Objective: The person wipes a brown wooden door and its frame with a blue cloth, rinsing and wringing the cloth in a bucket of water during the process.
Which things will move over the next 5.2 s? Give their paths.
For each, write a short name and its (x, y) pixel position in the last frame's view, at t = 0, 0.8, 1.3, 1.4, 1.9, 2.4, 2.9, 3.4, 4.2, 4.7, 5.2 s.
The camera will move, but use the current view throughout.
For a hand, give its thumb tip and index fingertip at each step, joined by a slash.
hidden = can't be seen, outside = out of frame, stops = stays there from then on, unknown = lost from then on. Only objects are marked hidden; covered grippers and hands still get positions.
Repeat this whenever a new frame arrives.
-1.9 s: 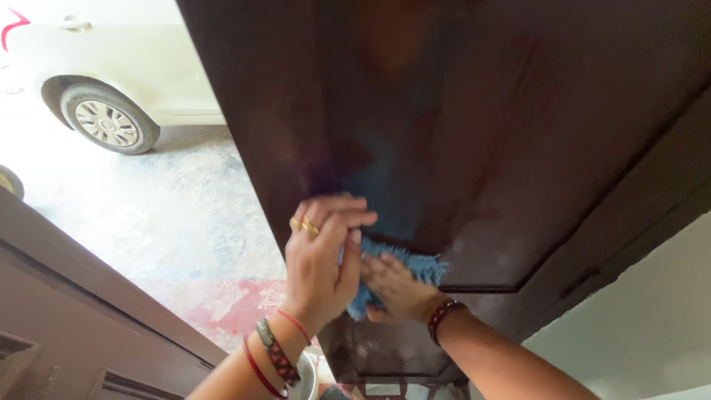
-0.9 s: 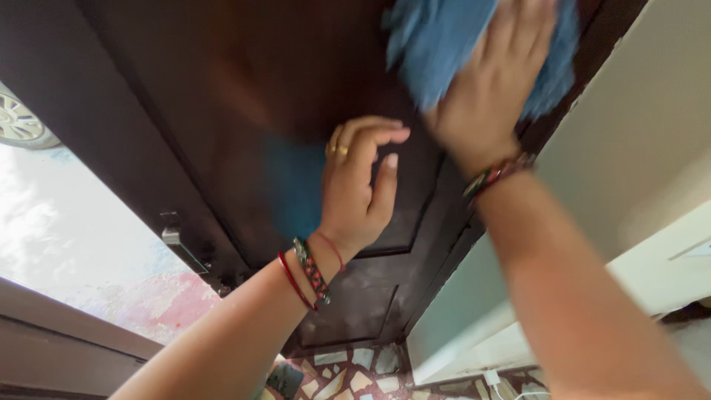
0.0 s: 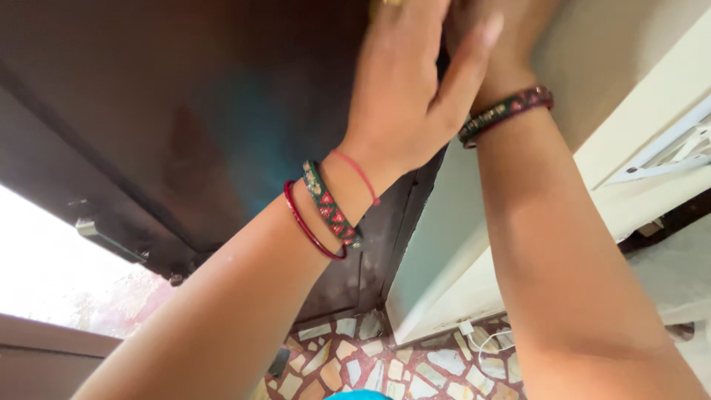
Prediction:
blue shaggy cloth: hidden (405, 212) (291, 262) (208, 286) (357, 235) (210, 290) (177, 356) (159, 369) (154, 348) (163, 319) (164, 307)
left hand: (476, 44)/(459, 9) (361, 261)/(361, 235) (224, 269)/(231, 242) (198, 276)/(213, 246) (132, 320)/(152, 300) (140, 300)/(147, 280) (159, 345)/(166, 319) (149, 362)/(147, 349) (126, 313)/(123, 311) (117, 286)/(118, 289) (122, 281)/(122, 287)
right hand: (457, 0)/outside (376, 230)/(395, 204) (254, 277)/(268, 259) (208, 274)/(205, 266) (360, 249)/(362, 229) (229, 277)/(228, 268) (231, 309)/(230, 292) (158, 361)/(160, 335) (175, 316)/(187, 327) (192, 274)/(211, 274) (199, 272)/(206, 272)

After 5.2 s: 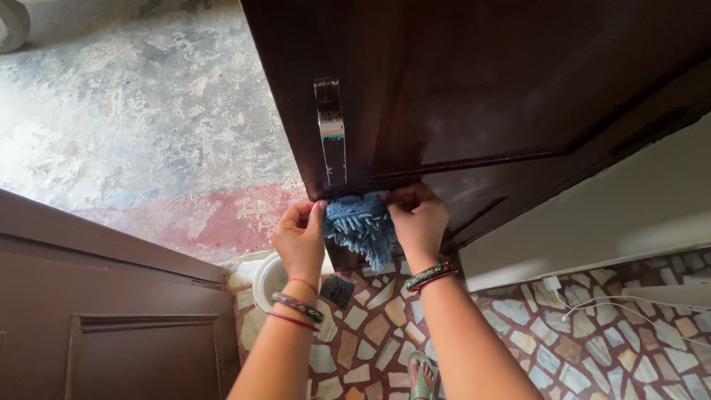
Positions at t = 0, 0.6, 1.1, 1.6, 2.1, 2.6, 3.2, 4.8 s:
blue shaggy cloth: (360, 228) (365, 235) (373, 230) (413, 242) (418, 229) (395, 130) (500, 160) outside
left hand: (321, 203)/(317, 209) (328, 206)/(322, 216) (331, 201)/(327, 210) (400, 240)/(390, 241) (426, 256)/(421, 247) (323, 199)/(327, 190) (365, 211)/(368, 204) (549, 138)/(545, 132)
right hand: (390, 198)/(398, 198) (395, 206)/(401, 207) (398, 198)/(410, 198) (439, 217)/(447, 213) (470, 221)/(447, 201) (384, 188)/(391, 149) (503, 191)/(539, 157) outside

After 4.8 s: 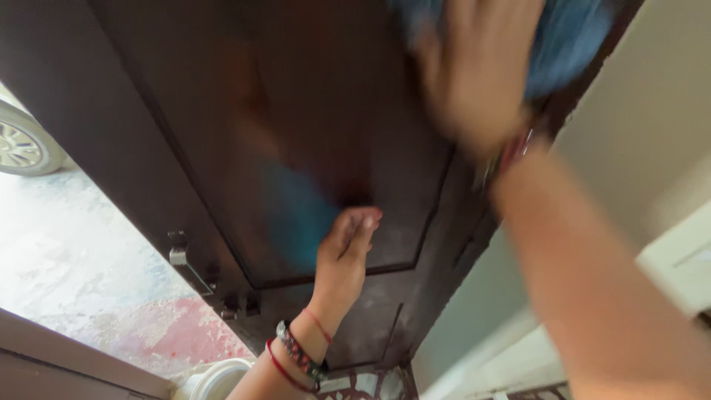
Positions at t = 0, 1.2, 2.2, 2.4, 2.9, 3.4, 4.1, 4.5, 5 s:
blue shaggy cloth: (522, 39) outside outside outside outside hidden hidden hidden hidden
left hand: (367, 221)/(376, 216) (103, 155)/(116, 140) outside outside outside unknown
right hand: (426, 100)/(435, 42) (154, 61)/outside unknown

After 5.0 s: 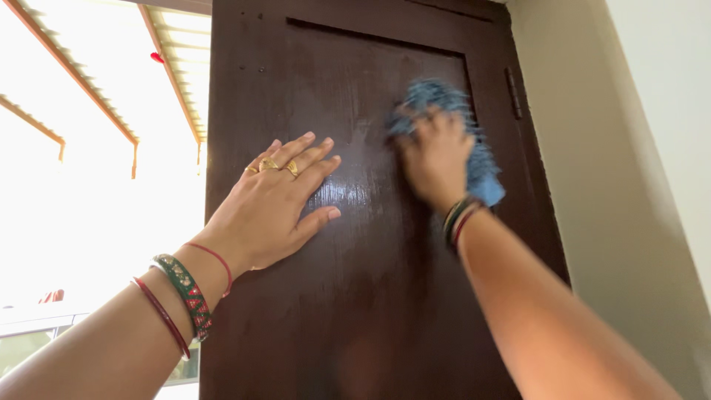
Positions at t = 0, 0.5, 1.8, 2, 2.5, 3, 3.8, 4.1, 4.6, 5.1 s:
blue shaggy cloth: (447, 133) (420, 240) outside outside outside outside outside outside hidden hidden
left hand: (339, 209)/(334, 157) (430, 224)/(417, 171) outside outside outside unknown
right hand: (397, 143)/(403, 113) (401, 277)/(381, 259) outside outside outside outside outside unknown

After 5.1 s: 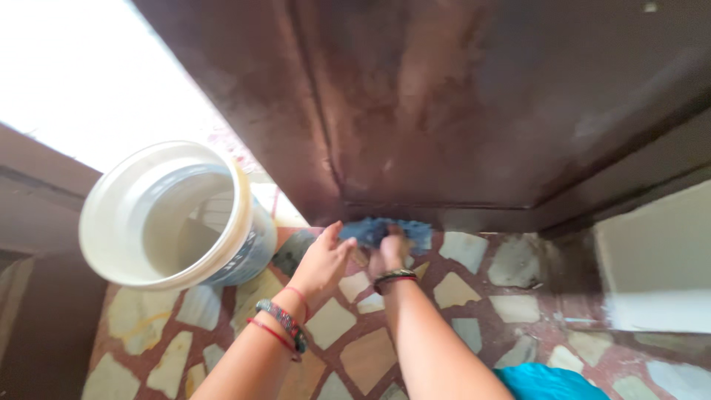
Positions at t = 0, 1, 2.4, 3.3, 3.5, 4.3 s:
blue shaggy cloth: (386, 234) hidden (565, 157) (494, 224) (414, 223) (270, 246)
left hand: (352, 240)/(339, 221) (209, 127)/(231, 104) (483, 220)/(472, 227) (390, 233)/(395, 240) (364, 230)/(369, 237) (150, 207)/(134, 192)

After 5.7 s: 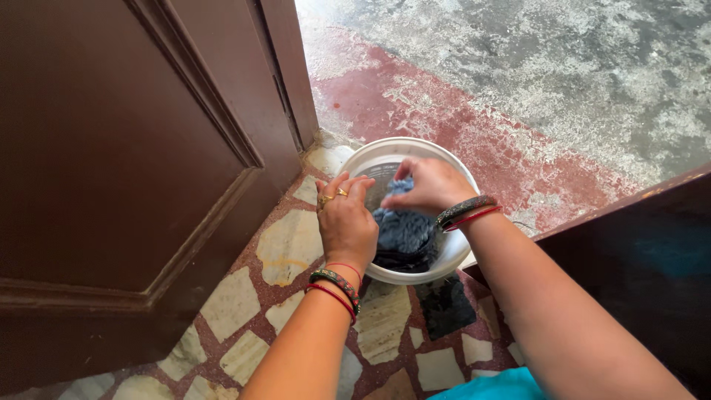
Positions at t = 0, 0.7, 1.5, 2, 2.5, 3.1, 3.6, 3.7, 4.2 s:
blue shaggy cloth: (402, 226) (408, 211) (403, 186) (405, 192) (394, 191) (384, 194) (382, 193) (382, 197) (394, 188)
left hand: (359, 205)/(370, 184) (378, 194)/(370, 175) (400, 158)/(385, 176) (391, 163)/(401, 167) (367, 150)/(365, 166) (363, 175)/(376, 180) (365, 146)/(368, 150) (375, 149)/(375, 152) (376, 149)/(401, 156)
right hand: (388, 213)/(401, 188) (406, 162)/(398, 173) (418, 153)/(400, 167) (397, 170)/(408, 173) (407, 233)/(399, 221) (382, 171)/(394, 159) (401, 221)/(391, 213) (400, 226)/(392, 218) (400, 150)/(399, 149)

